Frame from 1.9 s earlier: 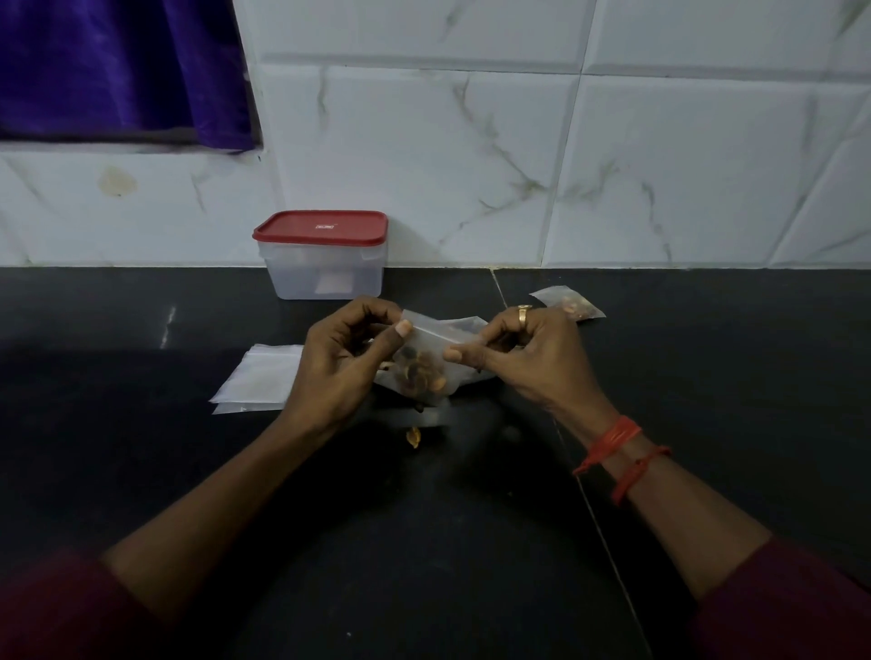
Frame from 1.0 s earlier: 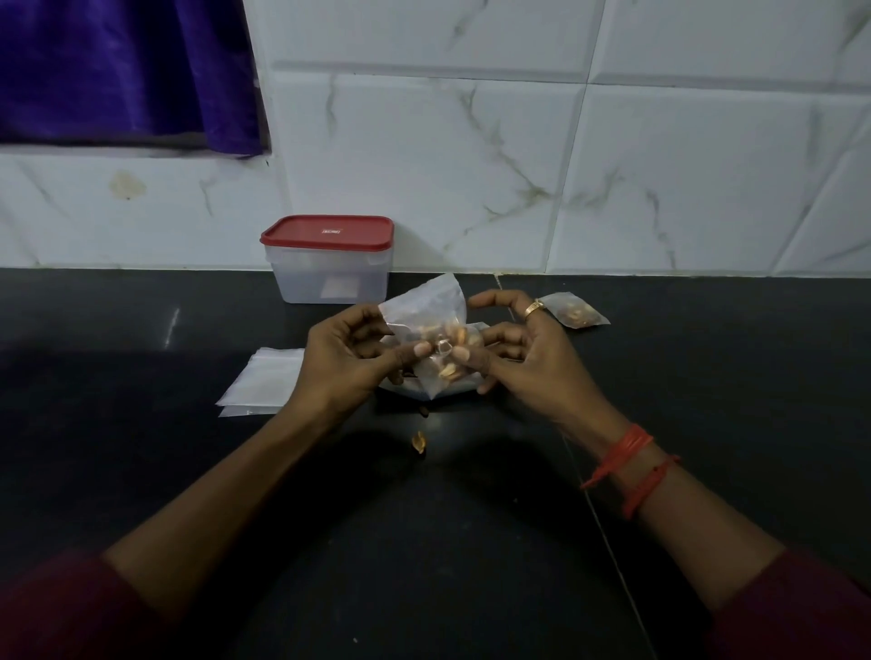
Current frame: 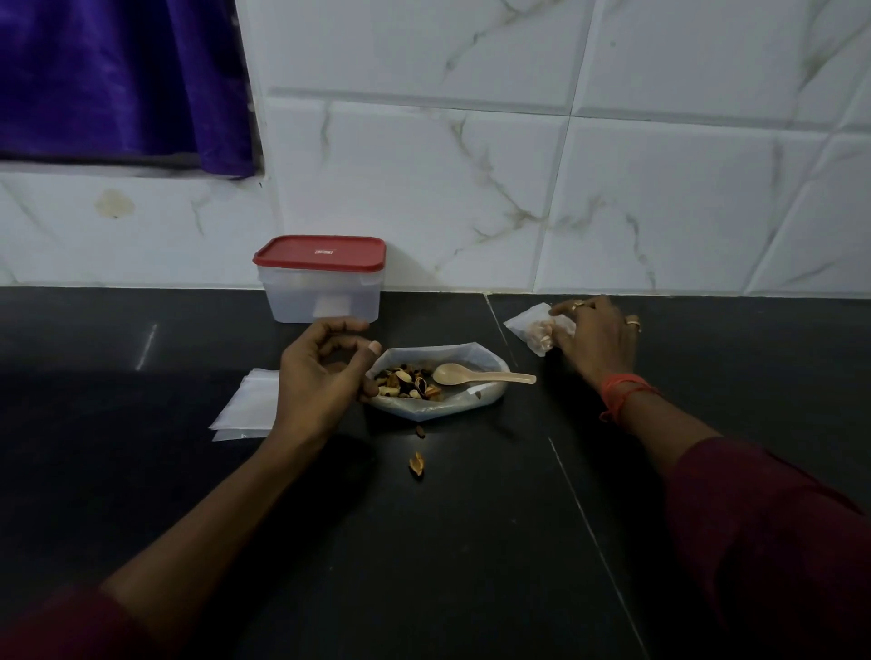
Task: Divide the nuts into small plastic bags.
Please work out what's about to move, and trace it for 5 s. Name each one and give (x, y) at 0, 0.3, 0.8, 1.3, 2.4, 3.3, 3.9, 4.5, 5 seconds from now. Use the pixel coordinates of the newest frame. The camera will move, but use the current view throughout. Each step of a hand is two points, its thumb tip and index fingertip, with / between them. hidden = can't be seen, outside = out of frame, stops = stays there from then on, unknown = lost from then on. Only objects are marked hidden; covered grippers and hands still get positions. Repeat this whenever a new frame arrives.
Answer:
small clear zip bag: (250, 401) (250, 401) (250, 401) (269, 408) (266, 405) (441, 328) (424, 347) (442, 363) (441, 353)
left hand: (373, 348)/(365, 325) (325, 330)/(323, 319) (262, 383)/(266, 369) (278, 362)/(272, 361) (262, 358)/(267, 353) (425, 344)/(421, 323) (427, 359)/(424, 363) (423, 369)/(416, 379) (435, 367)/(427, 377)
right hand: (555, 323)/(556, 313) (508, 306)/(503, 303) (411, 402)/(399, 382) (421, 398)/(411, 380) (423, 387)/(414, 370) (441, 348)/(439, 315) (434, 370)/(431, 341) (453, 362)/(456, 357) (447, 366)/(445, 364)

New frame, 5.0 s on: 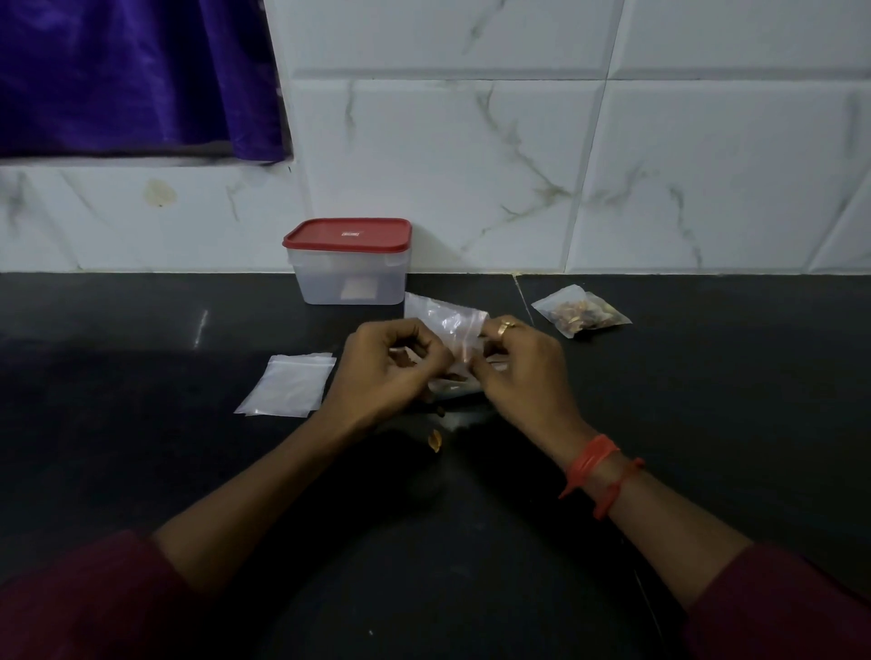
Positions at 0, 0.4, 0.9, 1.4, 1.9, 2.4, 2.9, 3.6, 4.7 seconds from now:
small clear zip bag: (445, 325) (444, 329) (428, 360) (391, 326) (391, 327) (390, 329) (398, 340) stops
small wooden spoon: (545, 359) (545, 359) (545, 359) (545, 359) (485, 350) (498, 345) (487, 346) (482, 346) (477, 360)
left hand: (451, 345)/(444, 356) (405, 318)/(396, 288) (459, 400)/(451, 310) (428, 353)/(394, 293) (419, 358)/(387, 287) (419, 345)/(389, 296) (425, 354)/(403, 308) stops
right hand: (466, 345)/(464, 343) (481, 339)/(462, 322) (450, 377)/(449, 354) (518, 321)/(549, 327) (485, 350)/(492, 336) (501, 305)/(511, 321) (494, 309)/(500, 320) (495, 324)/(495, 327) (500, 347)/(492, 355)

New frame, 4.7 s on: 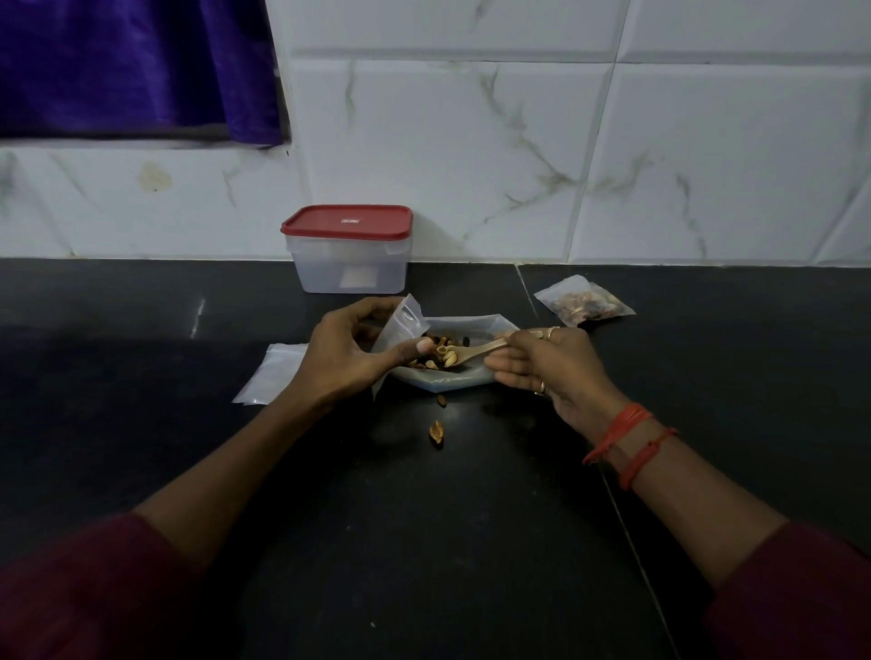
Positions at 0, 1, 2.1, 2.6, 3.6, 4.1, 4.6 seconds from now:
small wooden spoon: (480, 350) (466, 319) (497, 330) (488, 332) (476, 346) (482, 333) (457, 326)
left hand: (423, 343)/(408, 301) (434, 350)/(405, 300) (412, 324)/(387, 288) (416, 338)/(393, 294) (418, 338)/(395, 290) (417, 339)/(393, 291) (427, 348)/(401, 296)
right hand: (503, 337)/(495, 345) (498, 310)/(485, 309) (503, 329)/(497, 318) (502, 320)/(496, 319) (487, 338)/(483, 338) (510, 328)/(501, 330) (477, 323)/(471, 312)

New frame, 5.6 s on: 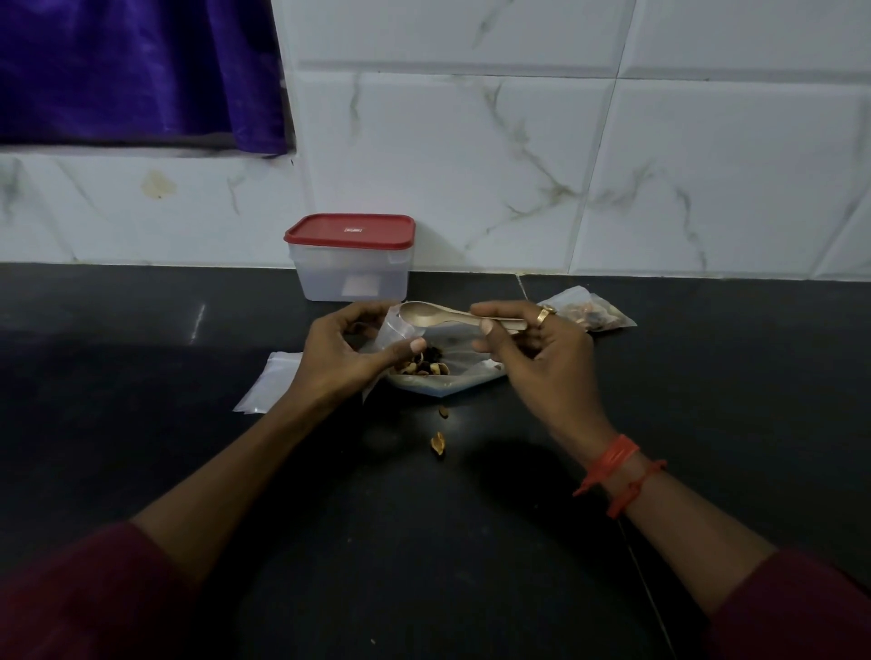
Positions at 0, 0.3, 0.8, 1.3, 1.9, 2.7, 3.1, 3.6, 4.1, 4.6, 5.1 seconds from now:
small clear zip bag: (393, 333) (388, 324) (390, 328) (392, 329) (392, 328) (393, 325) (394, 330) (391, 329) (395, 336) (391, 334) (367, 324)
small wooden spoon: (460, 317) (487, 325) (469, 349) (468, 354) (461, 358) (482, 351) (476, 357) (472, 355) (468, 328) (442, 328) (488, 319)
left hand: (418, 342)/(403, 304) (413, 334)/(389, 292) (410, 344)/(388, 296) (412, 339)/(395, 306) (415, 346)/(394, 296) (400, 338)/(396, 299) (409, 348)/(396, 303) (410, 348)/(392, 299) (417, 359)/(396, 308) (412, 350)/(394, 304) (382, 313)/(369, 289)
right hand: (486, 322)/(478, 307) (508, 322)/(499, 312) (492, 343)/(484, 333) (490, 351)/(480, 340) (487, 358)/(475, 343) (494, 349)/(480, 336) (494, 355)/(482, 347) (501, 349)/(487, 350) (496, 325)/(482, 321) (461, 342)/(452, 316) (512, 316)/(497, 310)

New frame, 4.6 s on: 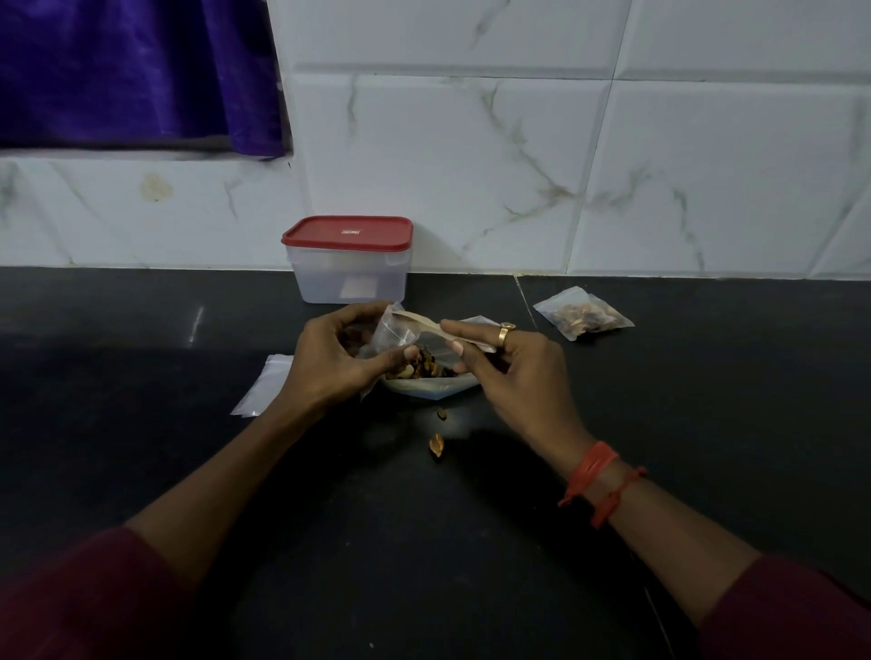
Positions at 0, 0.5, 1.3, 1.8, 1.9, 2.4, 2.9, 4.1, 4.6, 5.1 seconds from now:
small clear zip bag: (389, 336) (364, 326) (379, 326) (381, 324) (380, 323) (380, 323) (379, 323) (385, 330) stops
small wooden spoon: (440, 329) (486, 320) (478, 336) (449, 343) (430, 355) (443, 352) (452, 350) (466, 360) (467, 360) (478, 331)
left hand: (410, 352)/(392, 306) (379, 315)/(366, 291) (395, 326)/(384, 299) (396, 324)/(383, 297) (396, 323)/(384, 296) (397, 326)/(381, 296) (397, 332)/(379, 295) (403, 344)/(384, 298) stops
right hand: (459, 344)/(449, 318) (509, 317)/(494, 311) (512, 335)/(492, 330) (483, 347)/(459, 336) (468, 364)/(440, 354) (490, 360)/(455, 349) (498, 356)/(457, 350) (495, 358)/(473, 353) (500, 355)/(480, 355) (512, 332)/(491, 327)

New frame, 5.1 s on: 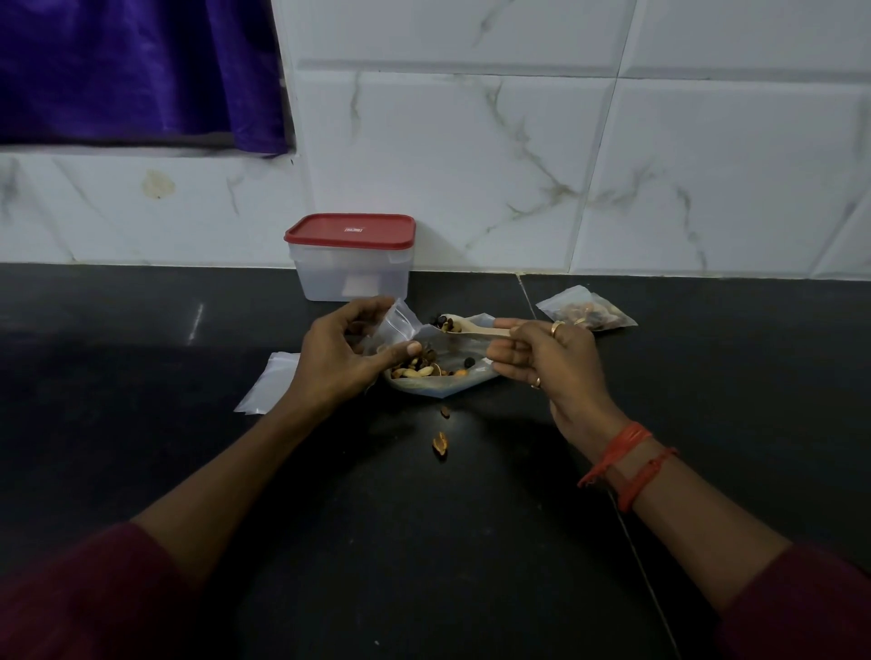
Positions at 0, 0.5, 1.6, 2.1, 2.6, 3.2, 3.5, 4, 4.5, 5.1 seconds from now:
small wooden spoon: (482, 329) (442, 328) (437, 314) (451, 312) (506, 343) (496, 343) (489, 350) (476, 353) (465, 356) (502, 329)
right hand: (515, 331)/(495, 325) (463, 337)/(446, 317) (464, 334)/(465, 278) (476, 323)/(469, 287) (520, 329)/(508, 330) (518, 318)/(503, 323) (514, 333)/(498, 335) (499, 343)/(481, 341) (485, 344)/(467, 335) (527, 317)/(514, 309)

